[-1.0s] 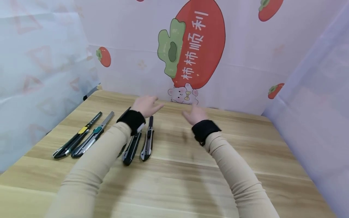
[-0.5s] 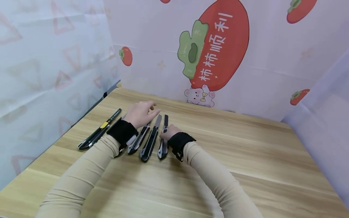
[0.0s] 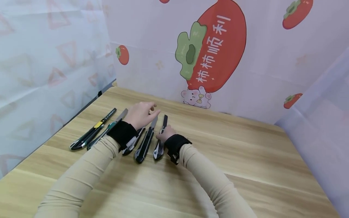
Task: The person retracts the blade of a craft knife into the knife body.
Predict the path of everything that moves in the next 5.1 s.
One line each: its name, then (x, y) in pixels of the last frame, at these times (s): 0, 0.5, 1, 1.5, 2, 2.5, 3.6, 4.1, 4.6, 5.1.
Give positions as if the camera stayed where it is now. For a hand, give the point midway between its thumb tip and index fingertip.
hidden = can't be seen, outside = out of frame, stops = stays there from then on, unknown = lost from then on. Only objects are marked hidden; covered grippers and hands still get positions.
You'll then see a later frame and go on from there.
black and silver craft knife: (161, 142) (199, 129) (224, 137) (222, 140) (226, 145) (225, 145) (224, 146) (223, 146) (220, 139) (218, 140)
left hand: (156, 109) (190, 117) (215, 145) (215, 148) (217, 153) (216, 154) (214, 155) (215, 151) (214, 147) (211, 147)
right hand: (159, 132) (194, 119) (219, 127) (217, 129) (222, 131) (219, 134) (216, 139) (215, 142) (207, 136) (204, 140)

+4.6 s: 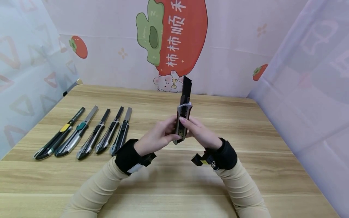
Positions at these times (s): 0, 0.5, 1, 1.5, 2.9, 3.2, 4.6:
black and silver craft knife: (183, 119) (179, 120) (180, 120) (180, 121) (178, 118) (174, 118) (257, 129)
left hand: (181, 129) (179, 129) (178, 130) (177, 132) (176, 128) (173, 129) (121, 136)
right hand: (172, 118) (169, 123) (169, 122) (168, 126) (168, 123) (170, 118) (255, 131)

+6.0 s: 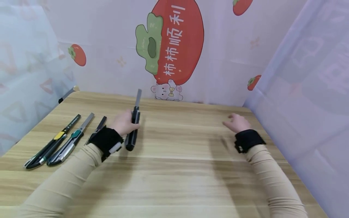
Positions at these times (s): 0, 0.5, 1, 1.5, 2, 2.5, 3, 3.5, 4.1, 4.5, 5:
black craft knife with gray blade: (134, 126) (173, 126) (180, 129) (180, 130) (179, 131) (181, 132) stops
left hand: (134, 122) (173, 122) (178, 125) (175, 137) (175, 147) stops
right hand: (224, 120) (170, 115) (175, 118) (175, 120) (172, 122) (173, 122) (173, 125) (173, 127) (173, 127) stops

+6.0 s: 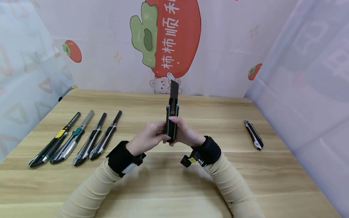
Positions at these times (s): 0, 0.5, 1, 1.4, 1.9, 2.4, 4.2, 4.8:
black craft knife with gray blade: (172, 120) (167, 121) (167, 121) (166, 120) (165, 119) (164, 120) (224, 126) (240, 134)
left hand: (169, 135) (165, 137) (164, 136) stops
right hand: (161, 124) (158, 126) (157, 126) (158, 128) (158, 131) (156, 133) (220, 127) (238, 135)

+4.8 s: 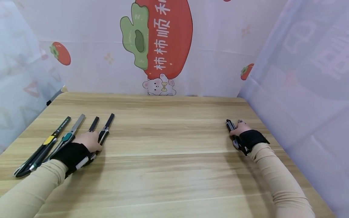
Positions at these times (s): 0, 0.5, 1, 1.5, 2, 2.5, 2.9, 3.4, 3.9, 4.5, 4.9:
black and silver craft knife: (101, 139) (101, 139) (140, 125) (168, 125) (172, 129) (170, 131) (169, 130) stops
left hand: (94, 144) (95, 143) (138, 131) (165, 133) (168, 136) (168, 147) (167, 145) (167, 141) stops
right hand: (232, 135) (230, 128) (171, 116) (163, 119) (167, 119) (163, 121) (162, 117) (160, 114) (160, 118) (158, 121) (160, 123)

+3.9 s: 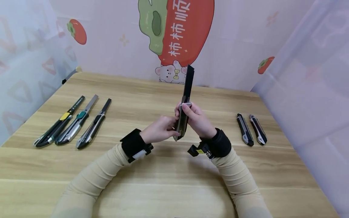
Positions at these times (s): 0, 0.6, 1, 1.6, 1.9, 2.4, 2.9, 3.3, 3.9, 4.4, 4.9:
black and silver craft knife: (183, 116) (182, 117) (182, 118) (180, 115) (178, 112) (178, 112) (178, 111) (176, 109) (176, 110) (175, 110) (171, 103)
left hand: (178, 132) (178, 132) (176, 131) (175, 128) (175, 124) (175, 125) (174, 124) (173, 124) (172, 125) (171, 124) (170, 120)
right hand: (177, 107) (174, 110) (175, 112) (172, 109) (172, 109) (170, 112) (167, 113) (165, 114) (164, 118) (163, 117) (173, 106)

